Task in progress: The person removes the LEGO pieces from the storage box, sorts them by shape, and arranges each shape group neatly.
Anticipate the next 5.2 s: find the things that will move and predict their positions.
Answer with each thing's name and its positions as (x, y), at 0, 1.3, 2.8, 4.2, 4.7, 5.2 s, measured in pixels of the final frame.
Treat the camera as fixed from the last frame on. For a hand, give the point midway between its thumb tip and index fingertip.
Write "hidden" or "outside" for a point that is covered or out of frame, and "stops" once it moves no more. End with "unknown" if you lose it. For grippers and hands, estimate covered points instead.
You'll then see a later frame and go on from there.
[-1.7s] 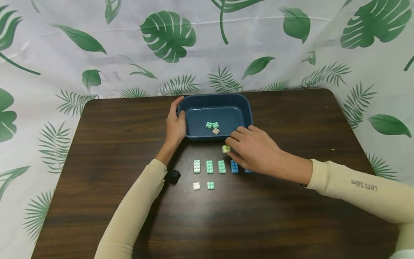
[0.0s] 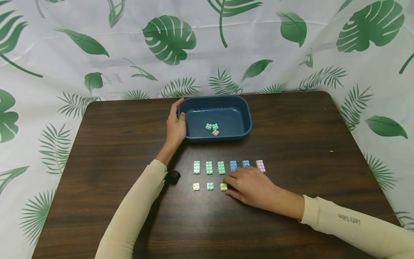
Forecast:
small green square LEGO brick: (215, 127) (215, 127) (214, 127) (230, 144) (235, 174) (236, 185)
right hand: (227, 188) (225, 125) (217, 127) (236, 145) (238, 173) (240, 184)

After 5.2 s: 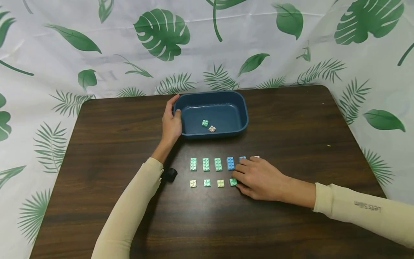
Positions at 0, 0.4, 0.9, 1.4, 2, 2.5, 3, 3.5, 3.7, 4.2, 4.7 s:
small green square LEGO brick: (205, 123) (205, 123) (205, 123) (205, 123) (205, 123) (205, 123) (204, 123) (204, 122) (206, 121) (218, 122) (233, 153)
right hand: (236, 181) (235, 182) (232, 183) (224, 144) (209, 116) (205, 120) (206, 125) (208, 125) (211, 125) (222, 126) (237, 154)

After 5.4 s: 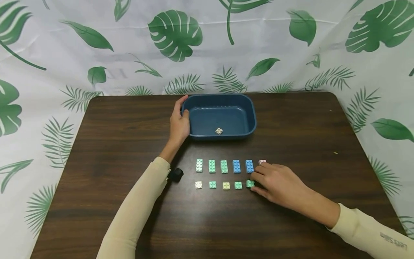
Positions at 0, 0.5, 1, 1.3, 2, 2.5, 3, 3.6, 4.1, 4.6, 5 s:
small beige square LEGO brick: (219, 131) (219, 131) (219, 131) (219, 131) (219, 131) (219, 131) (219, 131) (218, 131) (220, 127) (229, 131) (246, 152)
right hand: (254, 185) (255, 186) (254, 186) (254, 186) (245, 145) (234, 121) (222, 124) (220, 132) (223, 128) (234, 133) (251, 153)

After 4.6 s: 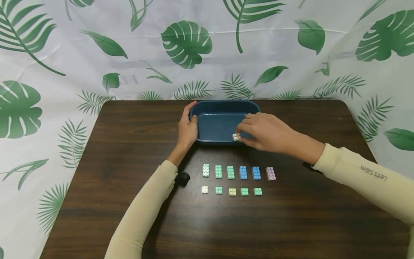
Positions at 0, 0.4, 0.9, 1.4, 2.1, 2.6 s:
small beige square LEGO brick: (236, 137) (254, 157) (272, 180) (275, 191) stops
right hand: (241, 139) (259, 159) (277, 182) (280, 193) (279, 193) (280, 176)

